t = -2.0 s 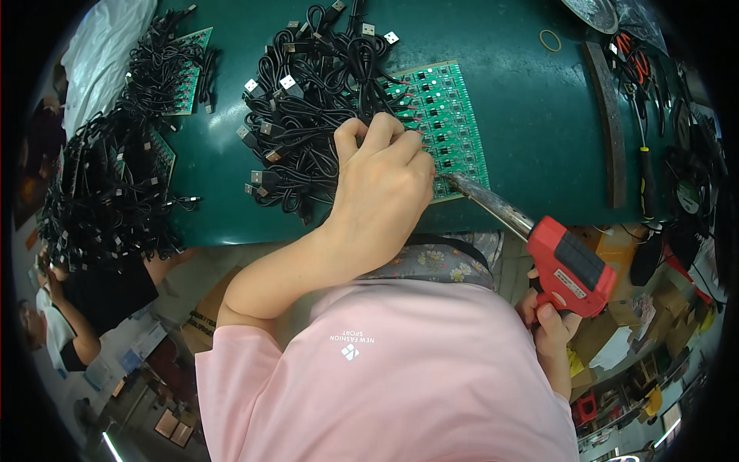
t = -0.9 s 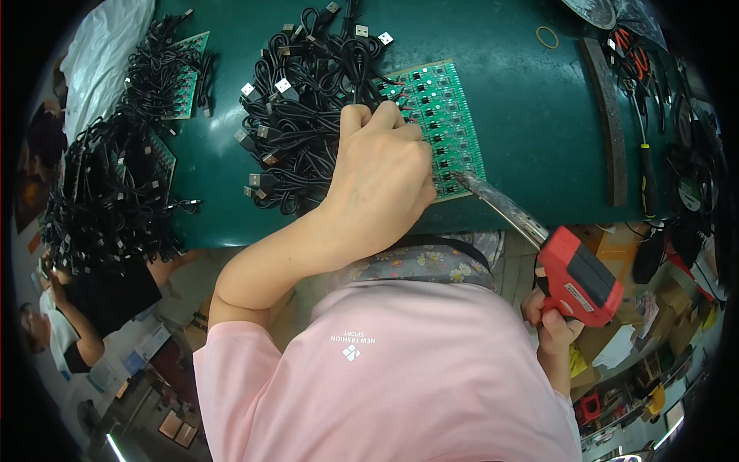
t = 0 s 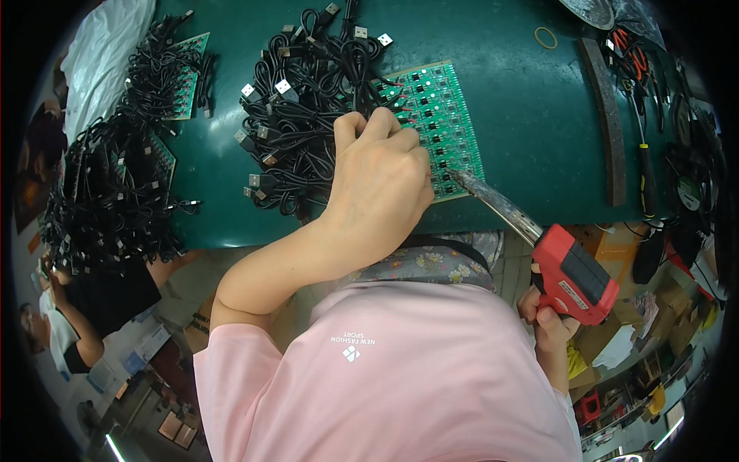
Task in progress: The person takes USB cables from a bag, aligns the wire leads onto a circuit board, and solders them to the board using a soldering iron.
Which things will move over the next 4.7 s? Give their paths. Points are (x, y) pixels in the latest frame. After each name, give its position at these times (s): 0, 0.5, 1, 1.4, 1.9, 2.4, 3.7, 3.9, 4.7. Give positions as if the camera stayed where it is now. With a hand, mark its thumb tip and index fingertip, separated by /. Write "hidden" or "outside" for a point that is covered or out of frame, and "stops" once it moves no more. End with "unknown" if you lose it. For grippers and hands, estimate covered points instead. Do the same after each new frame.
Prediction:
red soldering gun: (563, 264) (563, 265) (553, 268) (553, 267) (568, 269) (667, 102) (627, 153) (580, 104) (541, 151)
black USB cable: hidden hidden hidden hidden hidden hidden (238, 51) (283, 141) (347, 152)
left hand: (418, 179)/(415, 176) (417, 182)/(419, 178) (421, 186)/(425, 181) (418, 184)/(422, 180) (420, 181)/(422, 177) (416, 168)/(429, 147) (242, 4)/(241, 0) (335, 112)/(335, 96) (422, 204)/(426, 190)
right hand: (538, 312)/(536, 315) (538, 311)/(532, 287) (527, 316)/(530, 277) (527, 310)/(533, 278) (540, 311)/(538, 312) (636, 123)/(634, 112) (586, 194)/(591, 152) (511, 169)/(526, 117) (453, 207)/(454, 193)

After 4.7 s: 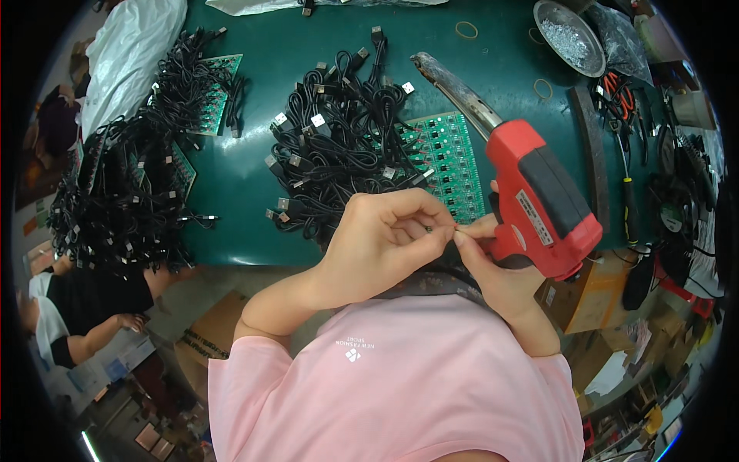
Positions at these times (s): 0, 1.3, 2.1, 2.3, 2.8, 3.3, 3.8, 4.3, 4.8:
red soldering gun: (535, 191) (554, 289) (564, 295) (564, 294) (555, 299) (536, 306) (531, 305) (535, 310) (538, 312)
right hand: (461, 236)/(463, 224) (542, 331)/(527, 298) (545, 336)/(534, 295) (545, 335)/(533, 295) (539, 339)/(527, 299) (519, 343)/(514, 314) (515, 342)/(517, 310) (517, 344)/(517, 320) (520, 347)/(514, 337)

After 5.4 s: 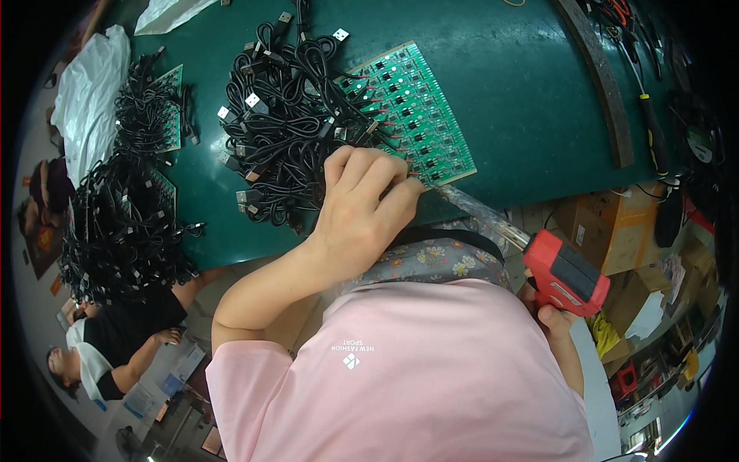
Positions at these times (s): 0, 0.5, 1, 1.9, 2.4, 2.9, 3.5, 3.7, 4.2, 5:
red soldering gun: (557, 266) (557, 264) (559, 264) hidden (626, 220) (566, 241) (565, 240) (577, 239) hidden (645, 60)
left hand: (407, 198)/(419, 188) (412, 192)/(417, 180) (412, 191)/(418, 182) (414, 192)/(419, 185) (402, 201)/(413, 185) (395, 198)/(409, 174) (399, 200)/(410, 175) (397, 196)/(410, 168) (402, 200)/(413, 168) (198, 51)/(194, 56)
right hand: (537, 312)/(535, 296) (538, 311)/(537, 290) (539, 310)/(536, 289) (692, 179)/(678, 129) (601, 281)/(590, 210) (550, 296)/(541, 286) (548, 295)/(541, 276) (558, 295)/(546, 262) (650, 68)/(637, 45) (624, 100)/(616, 64)

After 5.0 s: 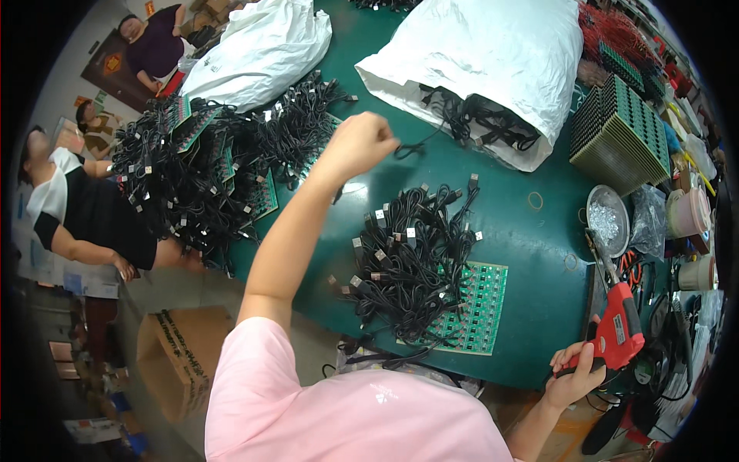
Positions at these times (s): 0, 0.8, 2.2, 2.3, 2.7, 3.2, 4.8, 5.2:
red soldering gun: (619, 320) (604, 327) (542, 305) (544, 304) (580, 315) (576, 347) (569, 349) (559, 359)
black USB cable: (445, 121) (380, 190) (457, 331) (457, 330) (417, 216) (474, 208) stops
left hand: (392, 146)/(384, 143) (418, 148)/(415, 147) (478, 332)/(480, 327) (478, 332)/(481, 327) (446, 198)/(455, 191) (490, 265)/(493, 258) (487, 266)/(490, 259) (487, 270)/(493, 266)
right hand: (592, 340)/(601, 318) (578, 349)/(579, 325) (492, 336)/(506, 325) (491, 335)/(506, 324) (530, 331)/(543, 315) (556, 370)/(549, 351) (545, 372)/(546, 348) (532, 382)/(536, 356)

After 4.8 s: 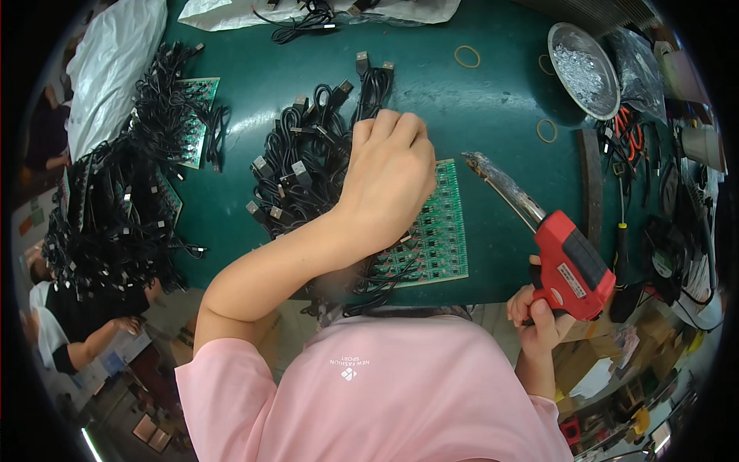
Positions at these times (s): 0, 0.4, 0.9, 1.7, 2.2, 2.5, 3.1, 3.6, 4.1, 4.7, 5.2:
red soldering gun: (568, 258) (557, 268) (541, 271) (557, 274) (569, 259) (567, 256) (568, 260) (569, 272) (548, 281) (541, 271) (552, 276)
black USB cable: (300, 29) (300, 29) (300, 29) (300, 29) (300, 29) (310, 29) (314, 9) (366, 151) (352, 159) stops
left hand: (425, 167)/(425, 158) (425, 173)/(431, 167) (426, 175)/(434, 167) (428, 173)/(435, 165) (406, 122)/(404, 101) (266, 10)/(264, 19) (247, 2)/(251, 0) (365, 104)/(370, 93) (429, 177)/(431, 169) stops
right hand: (540, 297)/(538, 254) (527, 307)/(528, 263) (516, 308)/(511, 272) (522, 314)/(525, 266) (537, 295)/(544, 254) (539, 293)/(543, 252) (537, 296)/(542, 254) (533, 307)/(542, 264) (516, 319)/(517, 279) (510, 310)/(512, 275) (519, 314)/(521, 271)

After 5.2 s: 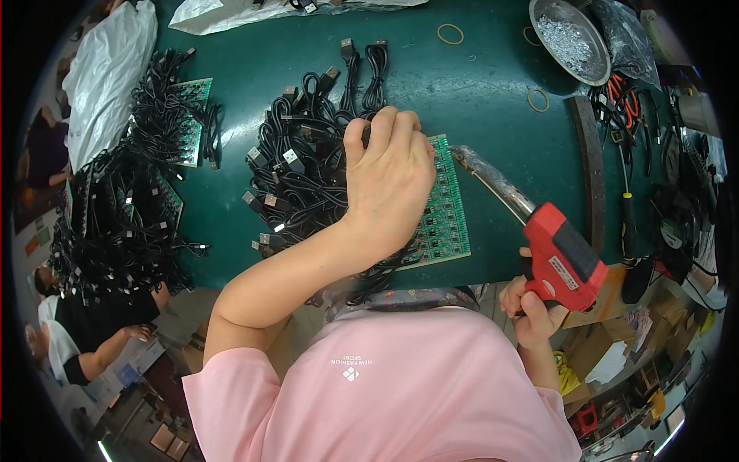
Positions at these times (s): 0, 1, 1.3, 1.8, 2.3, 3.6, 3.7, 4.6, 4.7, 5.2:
red soldering gun: (559, 249) (549, 255) (546, 255) (564, 258) (567, 248) (577, 238) (576, 238) (544, 183) (540, 187) (533, 194)
black USB cable: hidden hidden hidden hidden hidden (296, 106) (296, 106) (364, 205) (366, 207) (415, 248)
left hand: (419, 155)/(420, 147) (425, 164)/(430, 158) (426, 163)/(428, 160) (425, 165)/(427, 161) (421, 176)/(427, 163) (310, 47)/(306, 46) (309, 43)/(306, 43) (453, 241)/(461, 237) (453, 248)/(463, 241) (447, 258)/(454, 249)
right hand: (527, 290)/(526, 247) (522, 294)/(520, 256) (520, 295)/(516, 263) (531, 297)/(532, 255) (534, 287)/(536, 243) (542, 277)/(550, 235) (541, 277)/(549, 233) (483, 238)/(509, 194) (475, 243)/(498, 198) (474, 249)/(480, 242)

